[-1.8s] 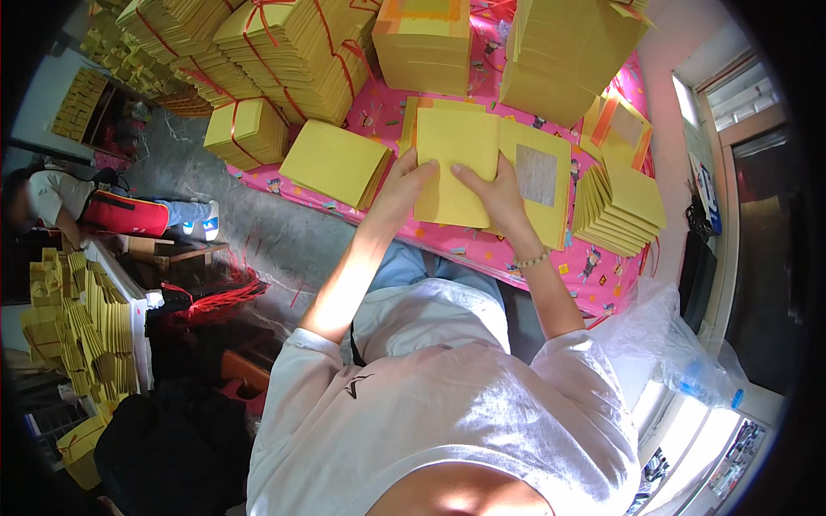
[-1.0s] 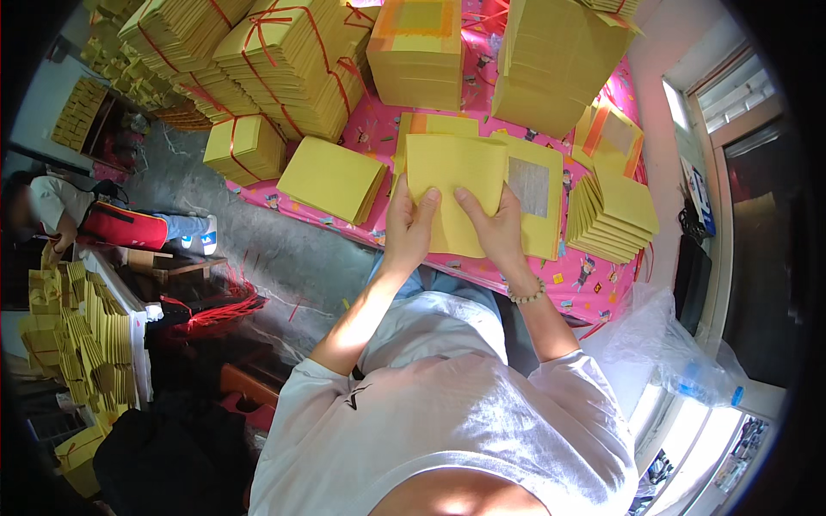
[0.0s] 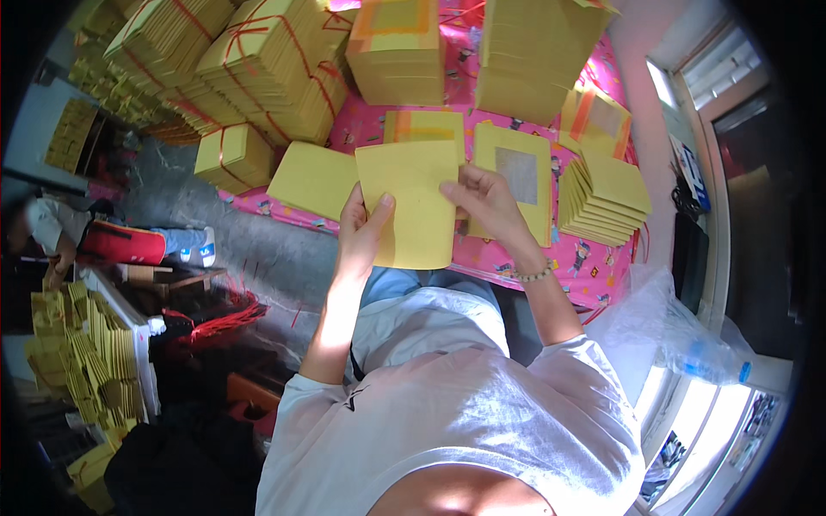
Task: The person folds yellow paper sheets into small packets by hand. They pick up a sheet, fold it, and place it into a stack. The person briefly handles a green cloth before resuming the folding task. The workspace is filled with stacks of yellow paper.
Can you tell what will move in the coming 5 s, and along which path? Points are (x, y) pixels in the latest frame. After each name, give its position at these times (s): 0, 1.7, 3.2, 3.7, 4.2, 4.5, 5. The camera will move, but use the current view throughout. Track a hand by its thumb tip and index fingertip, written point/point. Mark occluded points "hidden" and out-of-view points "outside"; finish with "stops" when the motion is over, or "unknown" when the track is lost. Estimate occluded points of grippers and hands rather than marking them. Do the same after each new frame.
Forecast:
folded yellow paper packet: (410, 201) (308, 182) stops
yellow paper sheets with gold foil: (425, 129) (425, 129) (425, 129) (421, 159) (420, 150) (420, 147) (437, 157)
left hand: (391, 197)/(391, 176) (305, 188)/(302, 182) (374, 214)/(365, 191) (405, 219)/(415, 197) (407, 215)/(411, 197) (410, 197)/(414, 178) (419, 222)/(420, 200)
right hand: (446, 178)/(442, 187) (348, 161)/(354, 158) (449, 220)/(450, 201) (448, 221)/(451, 201) (454, 195)/(450, 186) (444, 179)/(440, 159) (452, 149)/(434, 154)

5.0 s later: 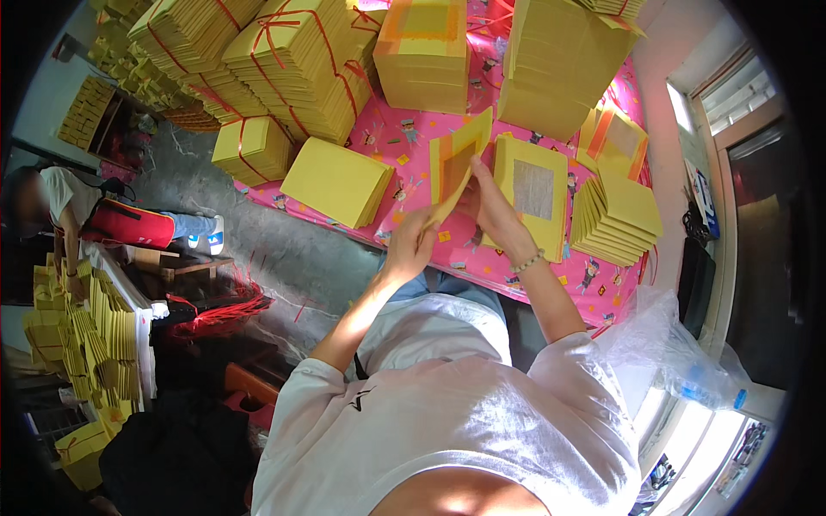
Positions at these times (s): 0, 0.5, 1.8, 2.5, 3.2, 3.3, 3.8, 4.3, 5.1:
yellow paper sheets with gold foil: (458, 165) (428, 183) (429, 181) (428, 179) (439, 176) (438, 175) (459, 193) (447, 204) (434, 191)
left hand: (434, 228)/(437, 206) (428, 195)/(444, 193) (465, 218)/(469, 218) (463, 217)/(467, 217) (467, 208)/(471, 216) (464, 207)/(471, 214) (421, 202)/(409, 178) (412, 199)/(418, 175) (404, 226)/(420, 205)
right hand: (473, 158)/(453, 161) (438, 213)/(447, 175) (459, 235)/(462, 194) unknown

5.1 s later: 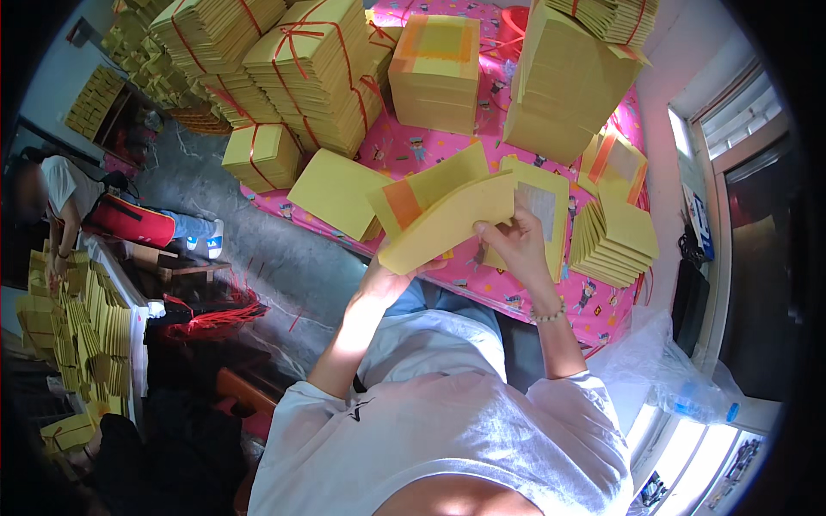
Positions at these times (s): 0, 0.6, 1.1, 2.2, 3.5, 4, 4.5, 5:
yellow paper sheets with gold foil: (441, 209) (452, 230) (442, 229) (440, 236) (447, 221) (460, 227) (460, 218) (462, 218)
left hand: (411, 242)/(427, 222) (433, 276)/(425, 211) (436, 230)/(426, 197) (423, 216)/(430, 205) (435, 221)/(415, 192) (445, 226)/(441, 207) (446, 193)/(452, 186) (449, 196)/(452, 180)
right hand: (480, 226)/(481, 203) (484, 252)/(490, 235) (458, 233)/(472, 198) (464, 231)/(475, 195) (454, 236)/(472, 206) (461, 243)/(471, 217) (470, 210)/(467, 196) (472, 211)/(472, 195)

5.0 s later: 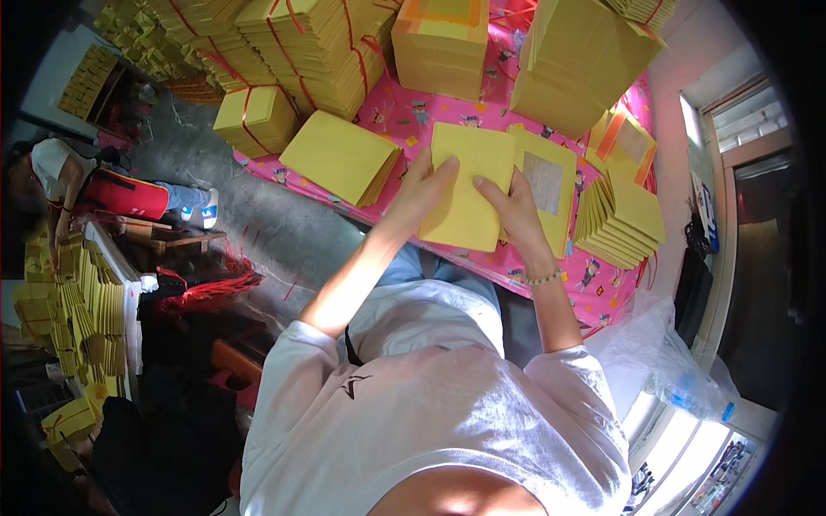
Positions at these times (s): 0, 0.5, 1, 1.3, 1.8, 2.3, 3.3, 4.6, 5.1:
yellow paper sheets with gold foil: (466, 184) (463, 198) (450, 213) (427, 213) (387, 215) (341, 209) (331, 154) stops
left hand: (453, 161)/(457, 145) (442, 177)/(441, 156) (426, 186)/(429, 167) (408, 189)/(410, 167) (370, 191)/(369, 175) (330, 189)/(323, 173) (320, 159)/(309, 150) (301, 176)/(273, 169) (316, 169)/(295, 152)
right hand: (477, 178)/(477, 161) (487, 172)/(476, 170) (487, 170)/(473, 173) (458, 192)/(447, 198) (427, 204)/(420, 207) (397, 211)/(390, 213) (376, 140)/(385, 135) (484, 38)/(488, 40) (483, 35)/(488, 41)

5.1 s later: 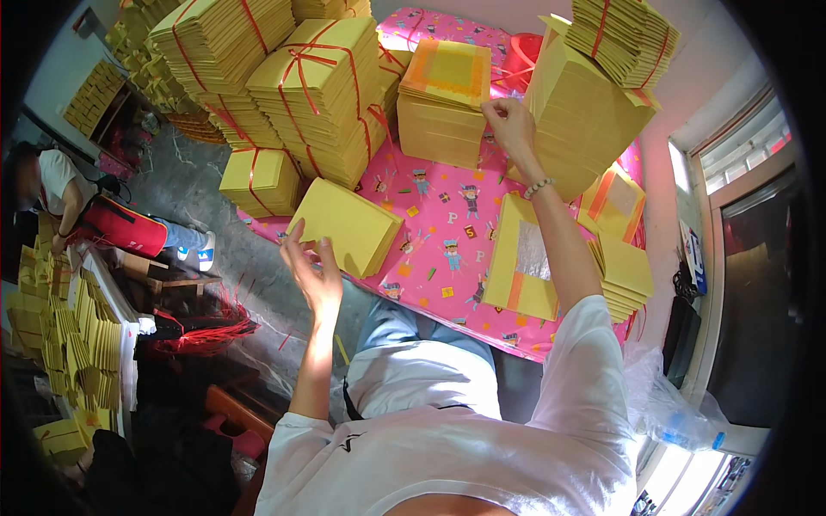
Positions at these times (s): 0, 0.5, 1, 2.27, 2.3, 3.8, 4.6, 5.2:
tall stack of gold foil yellow paper: (444, 102) (444, 102) (443, 103) (468, 151) (468, 153) (469, 202) (478, 261) (478, 261)
left hand: (322, 240)/(302, 222) (393, 154)/(392, 145) (392, 119)/(406, 124) (415, 158)/(436, 156) (415, 160)/(436, 158) (391, 211)/(417, 209) (393, 290)/(390, 268) (419, 269)/(415, 234)
right hand: (484, 104)/(488, 109) (496, 116)/(484, 120) (488, 138)/(472, 145) (515, 180)/(492, 176) (515, 182)/(493, 178) (507, 226)/(486, 220) (531, 267)/(527, 246) (497, 270)/(504, 263)

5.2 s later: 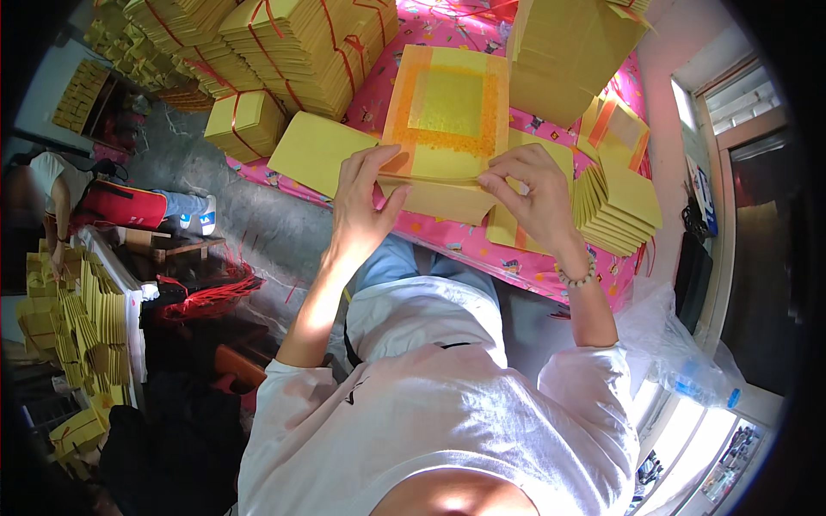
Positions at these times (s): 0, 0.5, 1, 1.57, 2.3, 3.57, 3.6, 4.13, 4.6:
yellow paper sheets with gold foil: (447, 111) (447, 109) (451, 103) (443, 80) (466, 87) (470, 97) (471, 97) (472, 99) (480, 105)
left hand: (403, 187)/(394, 148) (399, 173)/(394, 146) (428, 162)/(434, 135) (405, 103)/(413, 89) (433, 96)/(424, 68) (440, 62)/(449, 55) (439, 61)/(449, 53) (444, 70)/(453, 60) (450, 86)/(451, 67)
right hand: (487, 183)/(494, 176) (488, 168)/(496, 174) (489, 158)/(499, 163) (492, 121)/(512, 85) (463, 134)/(478, 71) (489, 97)/(479, 88) (489, 97)/(478, 88) (488, 101)/(480, 85) (487, 118)/(488, 93)

